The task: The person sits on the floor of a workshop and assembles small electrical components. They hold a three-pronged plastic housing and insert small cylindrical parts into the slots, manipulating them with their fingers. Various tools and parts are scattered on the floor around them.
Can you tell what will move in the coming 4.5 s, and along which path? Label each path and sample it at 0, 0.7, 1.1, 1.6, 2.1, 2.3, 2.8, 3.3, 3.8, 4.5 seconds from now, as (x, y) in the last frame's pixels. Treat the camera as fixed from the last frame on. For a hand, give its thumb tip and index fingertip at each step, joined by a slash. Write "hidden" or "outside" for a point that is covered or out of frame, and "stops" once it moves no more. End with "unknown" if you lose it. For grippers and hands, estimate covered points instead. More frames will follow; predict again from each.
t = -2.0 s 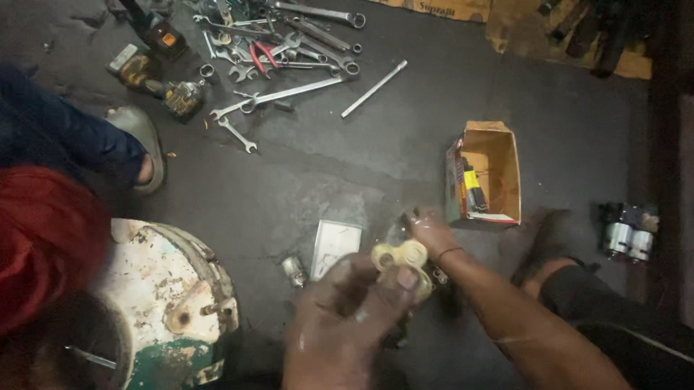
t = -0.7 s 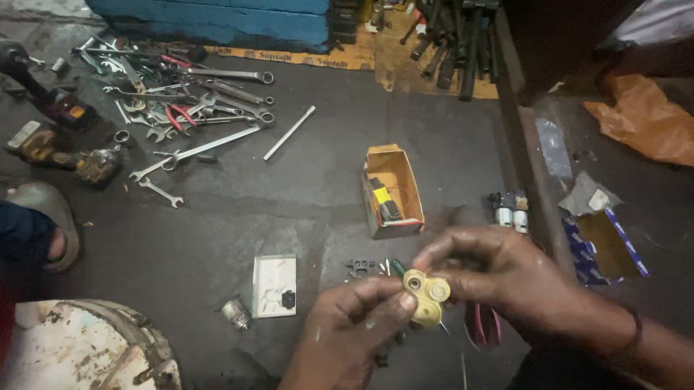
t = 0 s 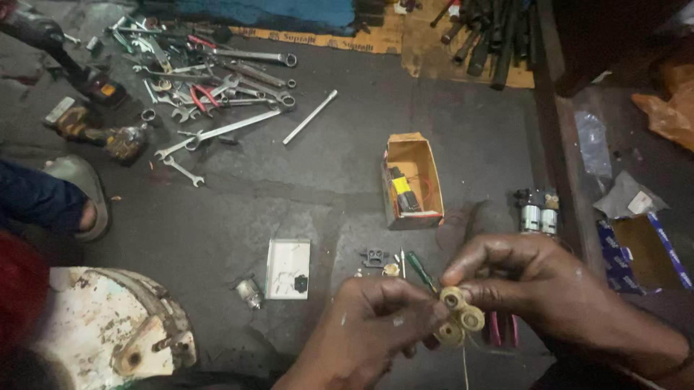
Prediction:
yellowish three-lobed plastic housing: (458, 316) (454, 317) (453, 322) (455, 323) (457, 321) (458, 321) (465, 326) stops
dark grey square plastic cover: (410, 348) hidden hidden hidden hidden hidden hidden hidden (398, 321) (404, 323)
left hand: (442, 309)/(447, 321) (439, 316)/(436, 323) (439, 318)/(435, 326) (443, 315)/(441, 324) (438, 317)/(437, 325) (440, 315)/(441, 322) (447, 320)/(445, 325) (457, 318)/(453, 328) (458, 322)/(450, 328) (455, 329)/(443, 325)
right hand: (464, 290)/(451, 280) (466, 289)/(446, 259) (463, 292)/(441, 261) (464, 296)/(431, 262) (467, 294)/(435, 266) (473, 294)/(437, 266) (479, 297)/(442, 273) (477, 301)/(442, 273) (480, 295)/(443, 273) (480, 293)/(453, 287)

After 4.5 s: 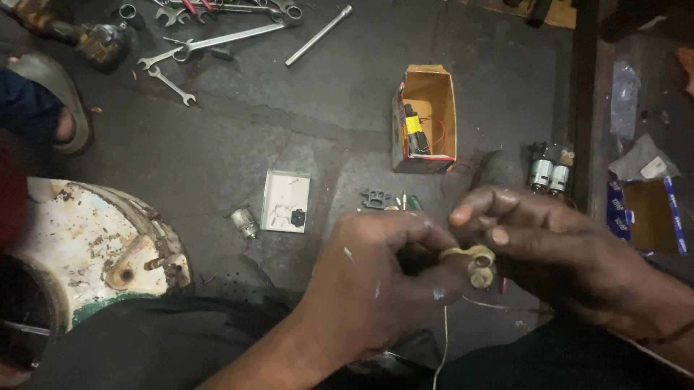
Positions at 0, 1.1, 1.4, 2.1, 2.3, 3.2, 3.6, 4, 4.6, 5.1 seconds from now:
dark grey square plastic cover: (414, 259) hidden hidden hidden hidden (412, 288) stops
left hand: (470, 269)/(455, 265) (471, 252)/(459, 256) (462, 254)/(452, 261) (462, 252)/(448, 259) (469, 244)/(460, 254) (469, 246)/(459, 259) (461, 249)/(455, 261) (464, 249)/(456, 264) stops
right hand: (494, 237)/(463, 231) (492, 238)/(476, 242) (492, 240)/(481, 241) (489, 239)/(475, 242) (491, 237)/(478, 230) (487, 238)/(470, 212) (489, 236)/(468, 206) (488, 239)/(471, 208) (490, 242)/(474, 202) (494, 236)/(473, 200)

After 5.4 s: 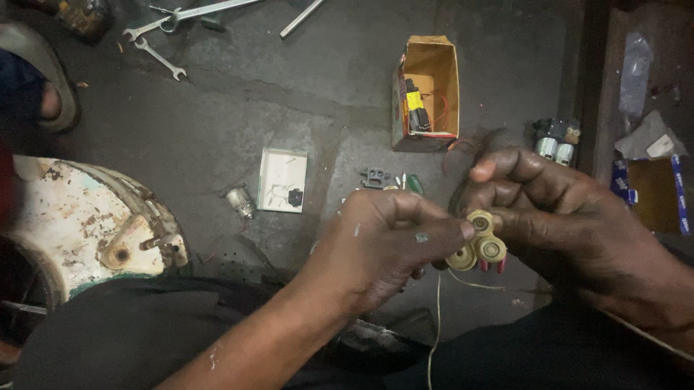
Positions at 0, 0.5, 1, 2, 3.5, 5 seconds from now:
yellowish three-lobed plastic housing: (478, 239) (478, 236) (464, 223) (455, 201) (460, 175) (455, 202)
dark grey square plastic cover: (415, 271) hidden hidden (408, 200) (412, 198) (417, 224)
left hand: (470, 233)/(457, 248) (467, 228)/(458, 240) (456, 219)/(448, 230) (388, 205)/(396, 153) (396, 202)/(401, 167) (414, 190)/(403, 175)
right hand: (493, 217)/(476, 186) (493, 210)/(476, 186) (486, 216)/(478, 189) (484, 191)/(475, 167) (493, 170)/(483, 147) (486, 187)/(471, 160)

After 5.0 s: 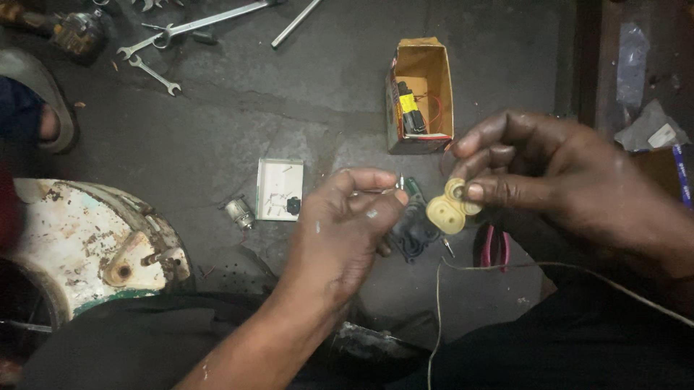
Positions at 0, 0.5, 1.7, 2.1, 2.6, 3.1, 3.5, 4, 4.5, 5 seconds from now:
yellowish three-lobed plastic housing: (451, 206) (457, 199) (451, 189) (453, 190) (453, 193) (491, 220) (522, 230) (436, 200) (429, 204) (430, 207)
dark grey square plastic cover: (412, 231) (415, 227) (415, 208) (415, 207) (415, 209) (424, 215) (432, 218) (418, 208) (415, 199) (419, 206)
left hand: (407, 197)/(397, 182) (404, 196)/(398, 181) (407, 218)/(396, 181) (404, 219)/(393, 182) (406, 215)/(397, 179) (402, 219)/(399, 184) (413, 218)/(408, 184) (417, 211)/(399, 179) (416, 216)/(403, 184) (411, 212)/(401, 182)
right hand: (481, 190)/(465, 163) (481, 178)/(469, 155) (472, 175)/(465, 156) (473, 173)/(466, 156) (474, 171)/(468, 154) (498, 193)/(473, 176) (519, 202)/(490, 178) (456, 183)/(446, 165) (453, 195)/(447, 164) (456, 196)/(441, 165)

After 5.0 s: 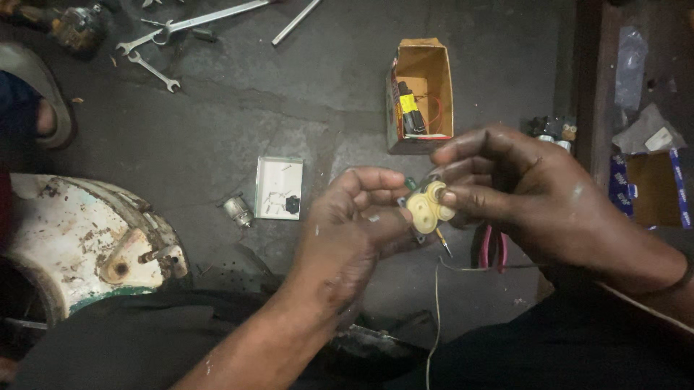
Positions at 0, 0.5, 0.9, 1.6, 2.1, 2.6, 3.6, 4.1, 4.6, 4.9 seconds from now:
yellowish three-lobed plastic housing: (429, 207) (430, 203) (434, 205) (424, 198) (425, 196) (430, 204) (458, 216) (503, 197) hidden hidden
dark grey square plastic cover: (419, 206) (422, 191) (426, 192) (410, 190) (412, 188) (419, 193) (419, 199) (416, 200) (419, 212) (421, 212)
left hand: (411, 213)/(401, 182) (429, 216)/(431, 188) (432, 220)/(434, 190) (420, 215)/(421, 190) (422, 213)/(420, 192) (429, 222)/(425, 191) (395, 188)/(405, 189) (397, 186)/(408, 190) (405, 195)/(412, 198) (408, 195)/(417, 198)
right hand: (456, 197)/(441, 166) (463, 205)/(456, 164) (467, 205)/(457, 170) (447, 222)/(433, 174) (445, 217)/(441, 176) (447, 224)/(450, 195) (478, 226)/(478, 209) (464, 208)/(464, 185) (445, 206)/(448, 194) (444, 203)/(448, 197)

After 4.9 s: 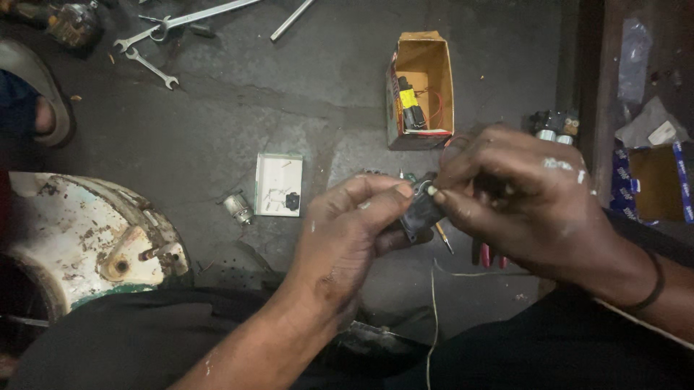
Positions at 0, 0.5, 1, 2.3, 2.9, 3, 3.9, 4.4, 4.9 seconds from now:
yellowish three-lobed plastic housing: hidden hidden hidden (468, 173) (506, 179) (490, 192) (490, 201) (473, 187) (466, 178)
dark grey square plastic cover: (421, 208) (420, 207) (422, 205) (412, 200) (414, 200) (413, 202) (407, 248) (400, 245) (399, 241)
small white cylindrical plug: (432, 191) (427, 191) (429, 188) (419, 183) (421, 185) (422, 187) hidden hidden hidden
left hand: (407, 190)/(417, 194) (405, 187)/(418, 194) (411, 186)/(416, 190) (395, 183)/(400, 185) (394, 184)/(402, 186) (393, 185)/(403, 189) (426, 217)/(422, 213) (418, 200)/(420, 198) (418, 198)/(416, 198)
right hand: (444, 199)/(448, 192) (439, 201)/(448, 196) (443, 195)/(454, 189) (491, 198)/(469, 154) (467, 189)/(474, 186) (445, 198)/(454, 184) (444, 217)/(446, 203) (471, 201)/(449, 171) (484, 196)/(447, 151)

